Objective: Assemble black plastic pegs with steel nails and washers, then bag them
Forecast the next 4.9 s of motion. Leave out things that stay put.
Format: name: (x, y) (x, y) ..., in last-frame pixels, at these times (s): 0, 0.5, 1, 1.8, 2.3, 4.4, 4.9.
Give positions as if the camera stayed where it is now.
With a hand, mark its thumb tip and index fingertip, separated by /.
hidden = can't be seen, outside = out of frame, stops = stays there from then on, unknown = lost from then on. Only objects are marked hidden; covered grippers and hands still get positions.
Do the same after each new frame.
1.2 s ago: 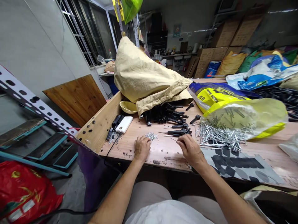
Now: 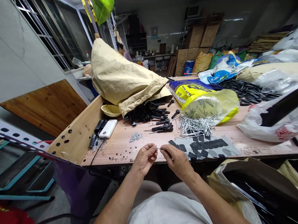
black plastic peg with steel nail: (165, 151) (168, 156) (167, 155) (173, 164) (173, 162) hidden hidden
black plastic peg with steel nail: hidden hidden hidden hidden hidden (164, 131) (156, 131)
left hand: (157, 147)/(154, 147) (162, 151)/(160, 151) (162, 150)/(161, 152) (163, 153)/(161, 150) (164, 149)/(163, 153) (138, 140)/(140, 139) (138, 140)/(140, 140)
right hand: (163, 152)/(159, 152) (164, 153)/(164, 159) (166, 153)/(163, 155) (165, 153)/(166, 160) (166, 154)/(167, 160) unknown

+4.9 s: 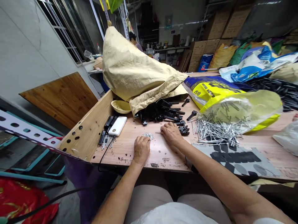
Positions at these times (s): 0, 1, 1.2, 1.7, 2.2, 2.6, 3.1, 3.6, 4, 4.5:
black plastic peg with steel nail: (169, 133) (177, 157) (181, 163) (186, 166) (188, 167) (188, 167) (192, 164) (191, 161) (192, 164) (193, 167)
left hand: (150, 141)/(152, 141) (170, 154)/(166, 151) (174, 158)/(172, 156) (181, 160)/(175, 154) (181, 159)/(178, 158) (184, 161)/(181, 160) (186, 159)/(185, 158) (186, 157)/(184, 158) (186, 159)/(186, 158) (185, 157)/(182, 156)
right hand: (161, 131)/(162, 132) (177, 159)/(172, 159) (180, 163)/(178, 166) (185, 166)/(181, 167) (185, 165)/(182, 168) (186, 164)/(185, 169) (190, 163)/(187, 166) (190, 162)/(186, 163) (190, 163)/(189, 168) (188, 164)/(188, 170)

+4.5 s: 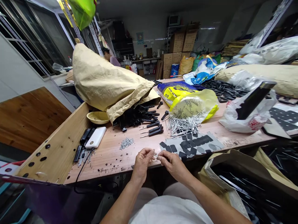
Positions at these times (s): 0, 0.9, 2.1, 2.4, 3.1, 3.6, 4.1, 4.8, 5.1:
black plastic peg with steel nail: (155, 134) (155, 134) (155, 134) (153, 135) (149, 149) (155, 154) (158, 159) (168, 169) (167, 168)
left hand: (155, 152)/(154, 152) (147, 152)/(145, 146) (127, 149)/(129, 149) (126, 147)/(127, 148) (141, 147)/(139, 147) (147, 151)/(146, 152) (151, 155)/(150, 156) (156, 159)/(154, 159) (155, 158)/(155, 158)
right hand: (158, 157)/(160, 163) (208, 139)/(207, 141) (184, 153)/(185, 152) (151, 140)/(149, 138) (147, 150)/(146, 150) (152, 154)/(151, 157) (154, 159)/(156, 163) (157, 161)/(160, 167) (157, 159)/(159, 165)

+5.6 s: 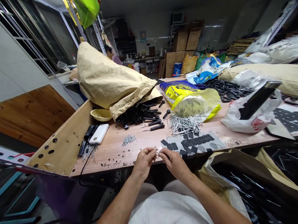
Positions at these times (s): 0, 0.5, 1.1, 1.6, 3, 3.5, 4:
black plastic peg with steel nail: (164, 156) (165, 156) (168, 161) (170, 163) (171, 159) (167, 155) (168, 155)

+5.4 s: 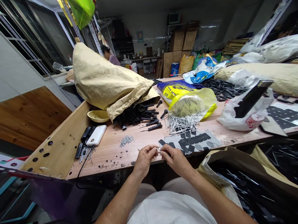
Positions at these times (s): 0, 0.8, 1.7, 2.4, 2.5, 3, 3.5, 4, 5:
black plastic peg with steel nail: (165, 154) (168, 161) (165, 152) (164, 152) (164, 152) (165, 153) stops

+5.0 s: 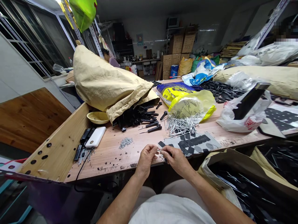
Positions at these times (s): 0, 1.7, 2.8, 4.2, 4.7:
black plastic peg with steel nail: (154, 129) (154, 129) (148, 148) (155, 152) (158, 155)
left hand: (159, 148)/(159, 148) (128, 147)/(129, 147) (140, 146)/(139, 148) (149, 149)/(148, 149) (150, 152)/(151, 151)

